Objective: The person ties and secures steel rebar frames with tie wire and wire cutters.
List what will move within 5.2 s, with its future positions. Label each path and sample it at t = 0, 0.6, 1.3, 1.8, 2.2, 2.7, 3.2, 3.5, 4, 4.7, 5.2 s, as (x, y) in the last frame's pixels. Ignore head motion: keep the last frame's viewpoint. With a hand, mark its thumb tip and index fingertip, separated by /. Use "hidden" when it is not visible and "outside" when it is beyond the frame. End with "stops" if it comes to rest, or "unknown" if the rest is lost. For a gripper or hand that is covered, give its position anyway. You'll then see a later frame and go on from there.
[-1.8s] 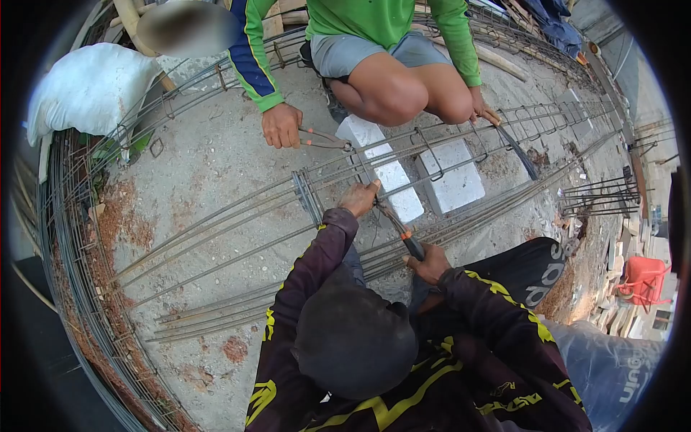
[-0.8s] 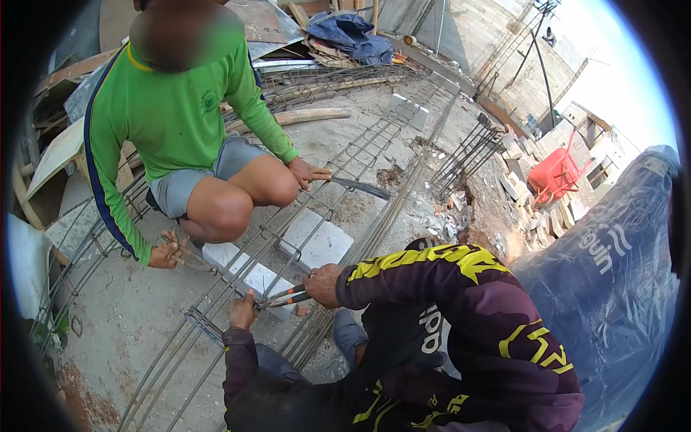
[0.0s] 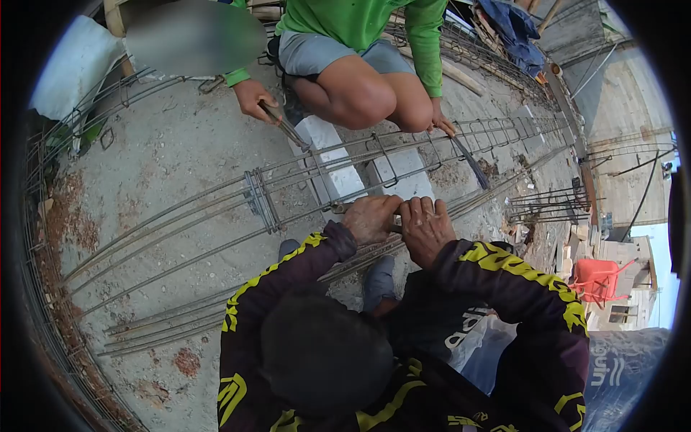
wire cutters with orange and black handles: (395, 225) (355, 215) (364, 247) (375, 261) (398, 274) (381, 237) (357, 182) (353, 174) (361, 185) stops
thin piece of tie wire: hidden hidden hidden hidden hidden hidden hidden hidden (332, 250) (328, 261) (339, 269)
left hand: (388, 226)/(395, 207) (395, 236)/(402, 202) (314, 225)/(314, 213) (352, 235)/(361, 207) (351, 214)/(355, 188) (350, 199)/(348, 185) (329, 252)/(328, 249) (327, 260)/(327, 256) (326, 245)/(324, 247) (321, 257)/(322, 254) (337, 259)/(335, 255)
right hand: (409, 226)/(413, 214) (395, 252)/(408, 248) (385, 279)/(382, 289) (415, 305)/(388, 306) (422, 295)/(389, 281) (393, 264)/(395, 259) (364, 205)/(379, 191) (360, 197)/(376, 179) (354, 249)/(347, 229) (344, 277)/(336, 266) (350, 261)/(350, 256)

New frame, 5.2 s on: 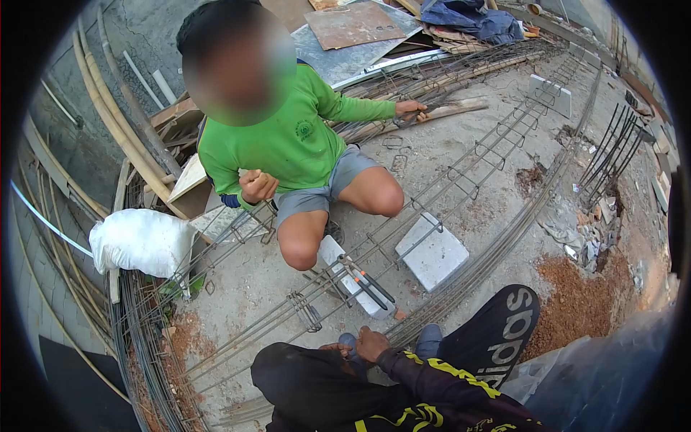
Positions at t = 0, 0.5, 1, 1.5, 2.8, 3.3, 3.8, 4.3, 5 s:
small bunch of steel stirrups: (303, 312) (303, 312) (303, 312) (303, 313) (259, 341) (254, 344) (249, 337) stops
thin piece of tie wire: (352, 348) (340, 350) (315, 343) (315, 325) (299, 328) (299, 327) (303, 328) (300, 331) (308, 333)
left hand: (344, 340)/(348, 338) (337, 349)/(341, 348) (295, 339)/(298, 341) (297, 306)/(296, 292) (252, 325)/(260, 324) (265, 329)/(261, 317) (287, 301)/(288, 294) (285, 299)/(288, 299) (292, 328)/(292, 328)
right hand: (358, 341)/(364, 337) (346, 344)/(348, 338) (332, 341)/(337, 344) (314, 324)/(318, 325) (296, 326)/(300, 331) (298, 327)/(303, 333) (298, 328)/(307, 329) (300, 332)/(301, 335) (326, 335)/(324, 333)

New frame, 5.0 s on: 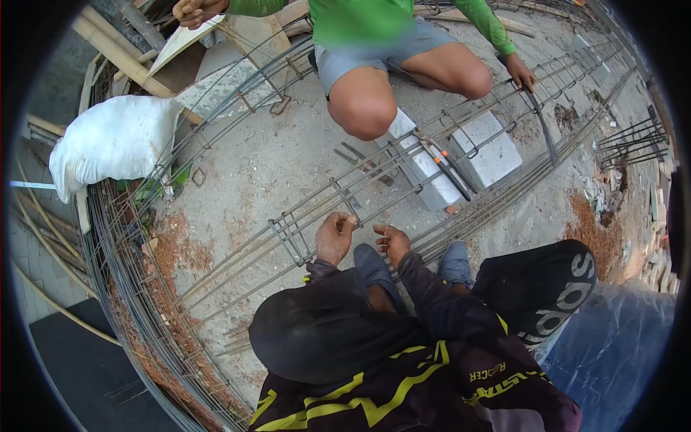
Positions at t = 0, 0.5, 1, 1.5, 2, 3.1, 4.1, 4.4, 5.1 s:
left hand: (351, 219)/(347, 220) (362, 228)/(355, 227) (361, 223)/(360, 225) (362, 224)/(360, 229) (364, 227)/(359, 230) (360, 225)/(357, 223) (359, 227)/(355, 223) (358, 227)/(356, 224) (351, 223)/(352, 218)
right hand: (383, 228)/(376, 224) (381, 261)/(377, 261) (387, 224)/(382, 224) (370, 234)/(368, 231) (378, 252)/(373, 255) (371, 259)/(367, 254) (371, 256)/(370, 256) (372, 260)/(370, 254) (367, 253)/(368, 252)

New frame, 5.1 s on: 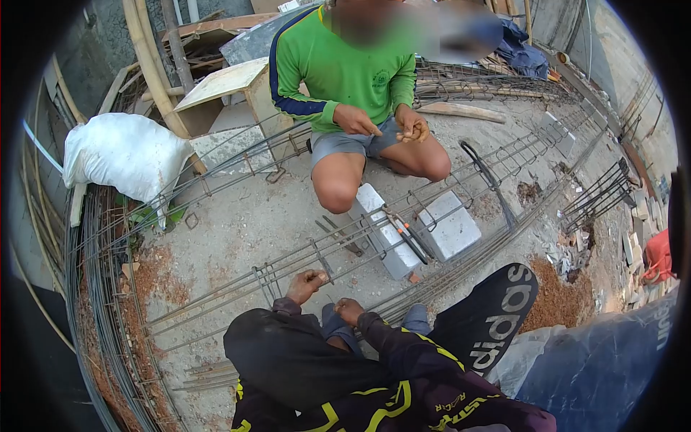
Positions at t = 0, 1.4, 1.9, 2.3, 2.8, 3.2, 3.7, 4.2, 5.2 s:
left hand: (323, 276)/(324, 274) (330, 284)/(322, 279) stops
right hand: (335, 308)/(335, 308) (335, 292)/(334, 294) (335, 289)/(336, 291) (336, 292)/(342, 284) (335, 294)/(333, 275) (334, 293)/(331, 275) (335, 293)/(334, 275) (359, 385)/(311, 346) (337, 294)/(338, 291)

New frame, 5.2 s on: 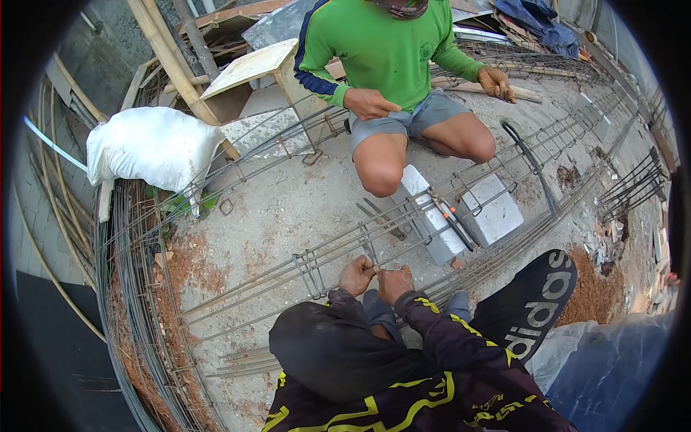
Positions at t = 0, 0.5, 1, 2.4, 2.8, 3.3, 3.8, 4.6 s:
right hand: (381, 282)/(382, 278) (387, 278)/(377, 273) (386, 274)/(381, 272) (379, 259)/(377, 256) (376, 267)/(381, 268) (384, 261)/(388, 264) (399, 274)/(397, 264) (377, 267)/(377, 273)

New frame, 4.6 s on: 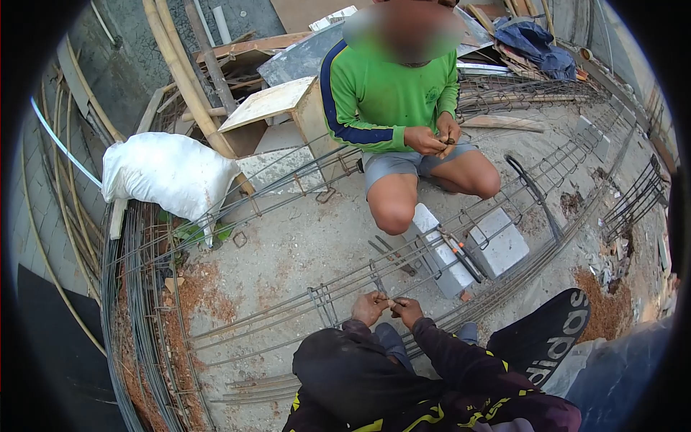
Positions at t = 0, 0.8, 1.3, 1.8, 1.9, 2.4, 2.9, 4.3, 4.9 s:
thin piece of tie wire: (389, 301) (382, 296) (381, 292) (382, 296) (382, 296) (388, 299) (381, 297) (379, 295) (375, 293)
left hand: (392, 302)/(385, 301) (378, 284)/(384, 297) (384, 285)/(378, 298) (387, 293)/(383, 299) (384, 292)/(381, 298) (385, 291)/(385, 300) (381, 304)/(384, 299) (381, 301)/(382, 298) (379, 291)/(382, 293)
right hand: (390, 302)/(390, 307) (383, 302)/(391, 293) (383, 305)/(389, 297) (384, 293)/(387, 305) (385, 292)/(387, 298) (400, 311)/(397, 294) (390, 304)/(387, 296) (390, 305)/(378, 307) (384, 301)/(380, 294)

